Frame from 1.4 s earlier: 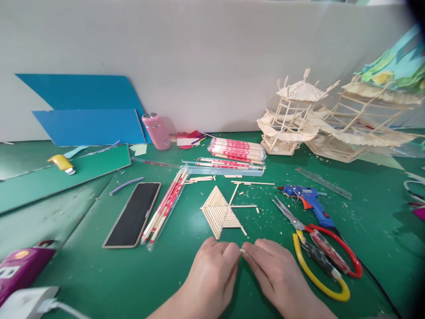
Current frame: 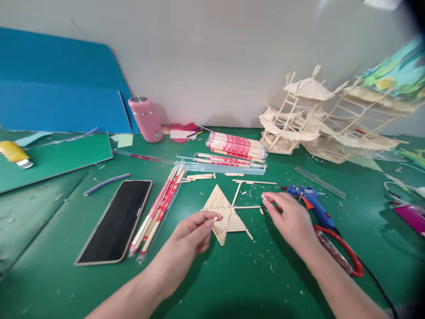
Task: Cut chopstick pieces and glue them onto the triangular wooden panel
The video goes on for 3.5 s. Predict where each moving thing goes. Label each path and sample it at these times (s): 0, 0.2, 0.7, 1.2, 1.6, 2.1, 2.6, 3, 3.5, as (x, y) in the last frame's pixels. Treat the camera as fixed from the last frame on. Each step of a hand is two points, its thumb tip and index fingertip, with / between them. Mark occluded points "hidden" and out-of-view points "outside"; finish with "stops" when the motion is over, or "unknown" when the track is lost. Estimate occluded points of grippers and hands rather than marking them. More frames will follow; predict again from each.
short chopstick piece: (216, 218) (207, 214) (236, 240) (242, 239) (236, 233) (238, 232) (240, 230) stops
longer chopstick piece: (264, 197) (251, 193) (258, 202) stops
left hand: (215, 219)/(221, 221) (206, 212)/(211, 218) (237, 242)/(239, 254) (230, 246)/(232, 250) (225, 238)/(229, 232) (228, 235)/(230, 237) (228, 238)/(230, 244) (227, 235)/(230, 242) (228, 232)/(231, 239)
right hand: (265, 202)/(261, 197) (254, 194)/(250, 194) (247, 248)/(236, 234) (257, 245)/(248, 241) (251, 236)/(244, 234) (250, 234)/(247, 230) (249, 230)/(245, 225) (254, 233)/(250, 225) (255, 233)/(248, 229)

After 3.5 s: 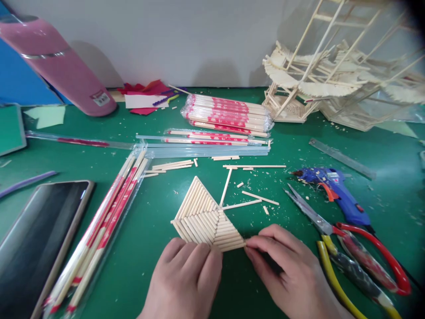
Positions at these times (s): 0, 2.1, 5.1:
short chopstick piece: (233, 246) hidden (246, 312)
right hand: (256, 250)/(246, 246) (355, 280)/(357, 245) unknown

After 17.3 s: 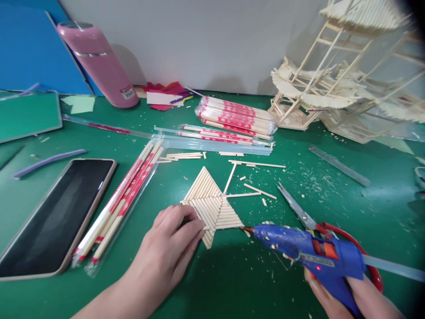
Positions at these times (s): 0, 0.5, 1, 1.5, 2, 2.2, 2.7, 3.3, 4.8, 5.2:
short chopstick piece: (205, 229) (206, 228) (215, 239) (222, 235) (227, 232) (227, 233) (225, 233) (230, 231) (233, 227) (233, 227)
left hand: (197, 232)/(209, 229) (198, 232)/(209, 229) (198, 252)/(218, 232) (214, 270)/(231, 230) (202, 228)/(213, 228) (202, 228)/(214, 227) (203, 227)/(214, 228) (210, 232)/(213, 230) (218, 226)/(226, 227) (219, 227)/(227, 226)

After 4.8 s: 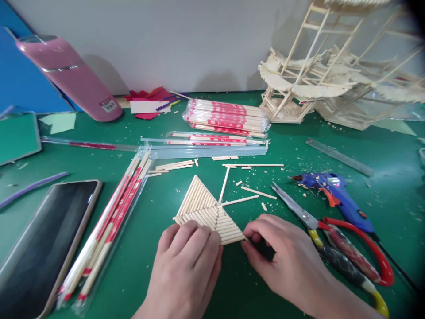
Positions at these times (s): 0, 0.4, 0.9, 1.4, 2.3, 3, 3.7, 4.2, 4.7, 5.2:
left hand: (216, 243)/(224, 243) (217, 244)/(225, 242) (218, 247)/(223, 243) (217, 246)/(224, 242) (216, 249)/(226, 245) (218, 244)/(223, 241) (239, 245)/(238, 239) (235, 246)/(239, 235) (216, 254)/(226, 248) (215, 245)/(224, 255)
right hand: (251, 242)/(249, 244) (251, 246)/(248, 243) (253, 240)/(249, 247) (251, 242)/(250, 250) (254, 243)/(247, 247) (261, 241)/(252, 240) (256, 243)/(253, 253) (255, 242)/(251, 246) (251, 242)/(247, 246) (251, 243)/(246, 247)

